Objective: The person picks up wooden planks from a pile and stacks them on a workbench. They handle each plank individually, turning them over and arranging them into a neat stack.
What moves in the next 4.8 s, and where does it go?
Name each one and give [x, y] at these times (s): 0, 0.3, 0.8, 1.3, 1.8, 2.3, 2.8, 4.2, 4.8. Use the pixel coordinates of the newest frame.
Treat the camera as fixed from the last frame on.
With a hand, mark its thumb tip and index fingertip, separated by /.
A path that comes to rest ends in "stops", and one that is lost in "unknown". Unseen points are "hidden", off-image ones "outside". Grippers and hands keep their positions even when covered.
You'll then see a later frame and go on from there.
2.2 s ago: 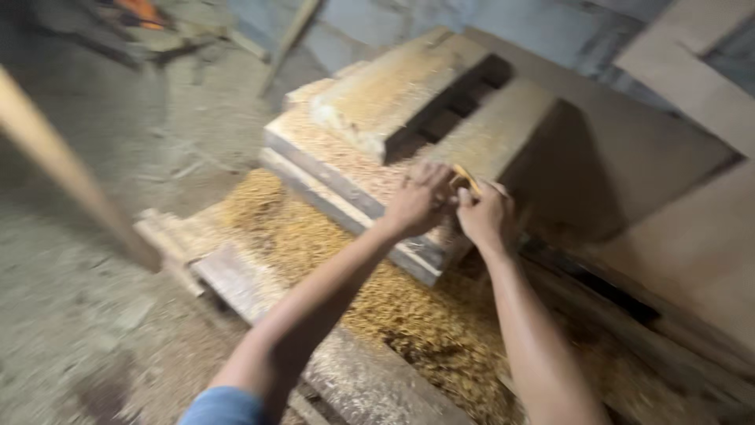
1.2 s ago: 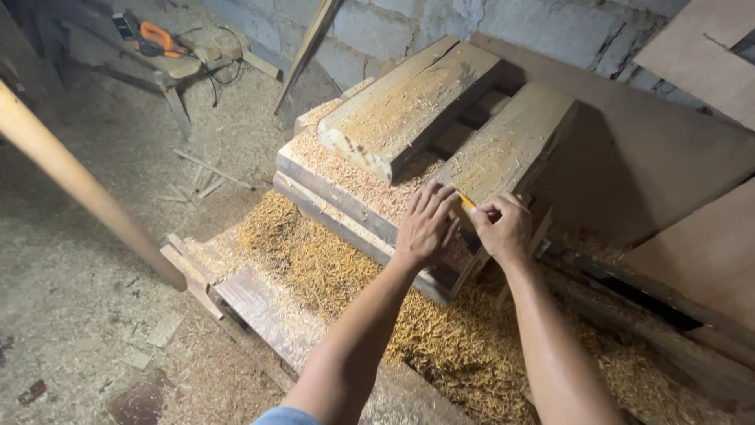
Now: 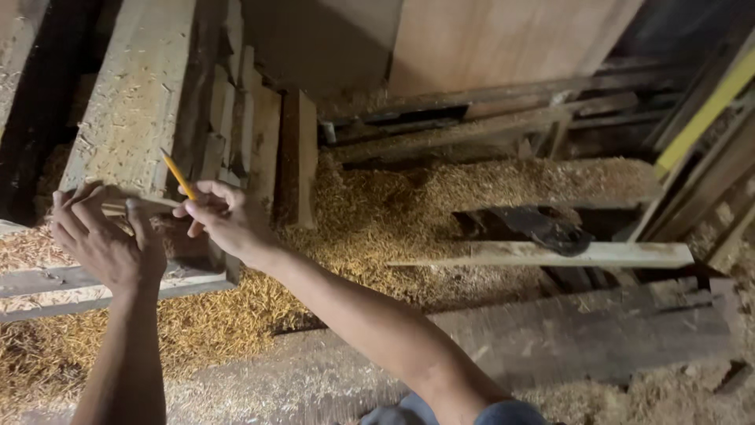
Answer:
yellow pencil: [181, 178] [228, 210] [352, 278] [447, 302] hidden hidden hidden hidden hidden
left hand: [128, 188]/[98, 179] [142, 197]/[101, 182] [349, 295]/[361, 302] [446, 314]/[446, 315] [539, 335]/[534, 331] [525, 336]/[517, 338] [513, 344]/[495, 333] [217, 251]/[175, 230] [154, 197]/[124, 156]
right hand: [189, 202]/[184, 194] [233, 239]/[228, 227] [363, 302]/[364, 293] [459, 327]/[458, 312] [558, 328]/[560, 339] [568, 329]/[564, 333] [565, 334]/[568, 324] [226, 219]/[229, 168] [175, 199]/[172, 168]

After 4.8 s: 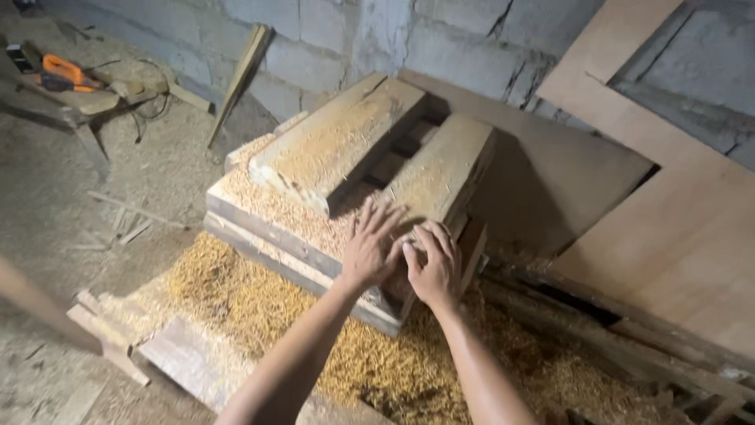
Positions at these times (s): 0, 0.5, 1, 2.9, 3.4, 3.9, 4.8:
narrow thick wooden plank: [439, 175] [439, 175] [436, 186] hidden hidden [422, 225] [421, 182]
left hand: [406, 239]/[407, 210] [408, 236]/[410, 218] [409, 241]/[403, 222] outside unknown
right hand: [409, 246]/[417, 228] [426, 247]/[427, 234] [425, 205]/[456, 185] unknown

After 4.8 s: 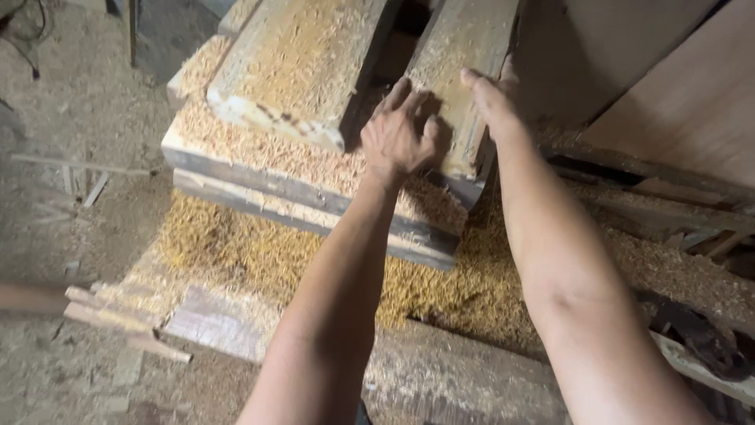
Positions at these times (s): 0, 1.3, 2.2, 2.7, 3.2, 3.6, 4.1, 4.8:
narrow thick wooden plank: [462, 65] [453, 130] [467, 164] [460, 162] [458, 158] [472, 203] [539, 290] [570, 366]
left hand: [436, 121]/[424, 99] [412, 233]/[391, 197] [424, 250]/[378, 218] [437, 249]/[389, 218] [442, 204]/[400, 197] [452, 228]/[422, 228] [495, 291]/[509, 280] [557, 350]/[533, 343]
right hand: [456, 65]/[502, 45] [452, 171]/[495, 170] [477, 229]/[507, 215] [479, 227]/[503, 217] [489, 224]/[518, 217] [504, 271]/[518, 297] outside/[658, 410] outside

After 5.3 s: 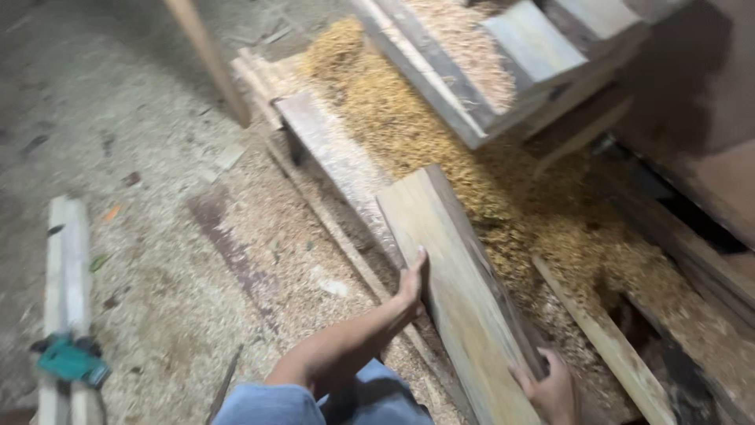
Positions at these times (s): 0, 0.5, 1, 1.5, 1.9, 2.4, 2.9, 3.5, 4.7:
narrow thick wooden plank: [462, 301] [383, 229] [369, 210] [364, 207] [368, 195] [368, 195] [368, 195] [368, 195] hidden
wide cracked yellowish plank: outside outside outside outside outside outside outside outside [365, 182]
left hand: [426, 245]/[426, 259] [352, 188]/[348, 204] [345, 178]/[331, 197] [348, 184]/[327, 198] [340, 109]/[319, 102] outside outside outside/[442, 4] [346, 180]/[338, 206]
right hand: [512, 367]/[538, 352] [429, 260]/[447, 254] [410, 234]/[426, 232] [401, 244]/[426, 229] [407, 134]/[415, 133] outside/[495, 11] [502, 20]/[495, 44] [479, 77]/[520, 110] [426, 205]/[434, 220]

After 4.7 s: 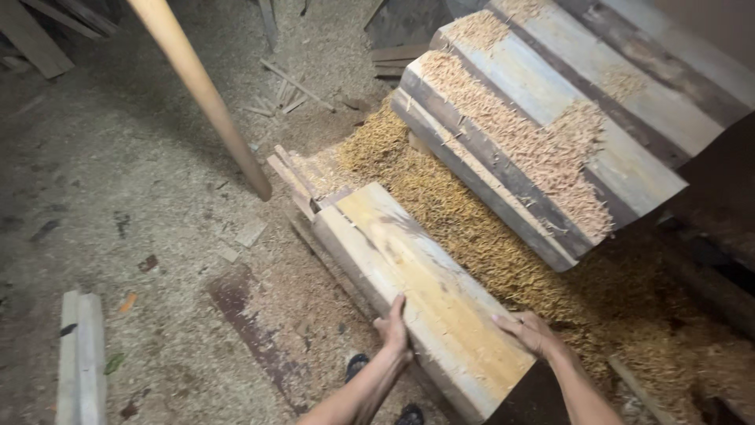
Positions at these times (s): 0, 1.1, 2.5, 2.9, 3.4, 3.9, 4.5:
wide cracked yellowish plank: [422, 295] [412, 287] [424, 280] stops
blue-grey streaked plank: [560, 112] [560, 112] [548, 120] [556, 108] [519, 173] [427, 282] [421, 304]
left hand: [402, 296]/[389, 316] [399, 312]/[355, 301] [471, 33]/[441, 36] [418, 1]/[425, 34] [381, 33]/[381, 48] [374, 171]/[356, 183] [384, 168]/[369, 165]
right hand: [491, 319]/[496, 330] [473, 325]/[497, 313] [698, 179]/[693, 224] [719, 199]/[731, 201] [706, 288]/[730, 284] [548, 341]/[538, 353] [530, 329]/[562, 341]

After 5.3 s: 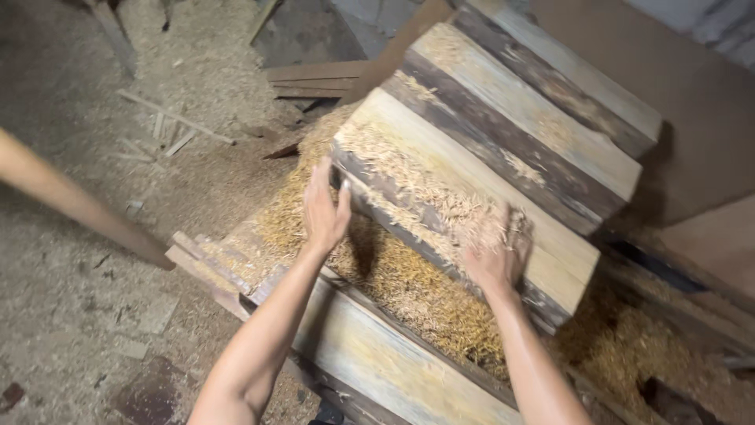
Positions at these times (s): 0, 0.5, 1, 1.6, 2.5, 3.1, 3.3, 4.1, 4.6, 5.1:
pale yellow bark-edged plank: [462, 207] [462, 207] [462, 207] [461, 208] [426, 344] [402, 360] [395, 369] stops
wide plank with black stain and knot: [466, 265] [466, 265] [466, 265] [466, 265] [466, 265] [466, 265] [466, 265] [473, 197] [472, 203] [451, 256]
left hand: [346, 176]/[326, 148] [305, 202]/[287, 180] [340, 144]/[327, 134] [381, 145]/[338, 144] [289, 272]/[272, 268] [292, 285]/[261, 281] [310, 240]/[276, 217] [362, 165]/[320, 153] [364, 157]/[335, 151] [282, 186]/[293, 192]
right hand: [461, 232]/[509, 200] [320, 154]/[340, 105] [471, 215]/[471, 207] [582, 272]/[576, 282] [540, 381]/[538, 371] [509, 382]/[512, 375] [526, 363]/[536, 353] [548, 277]/[540, 285] [552, 268]/[548, 279] [552, 311]/[547, 326]

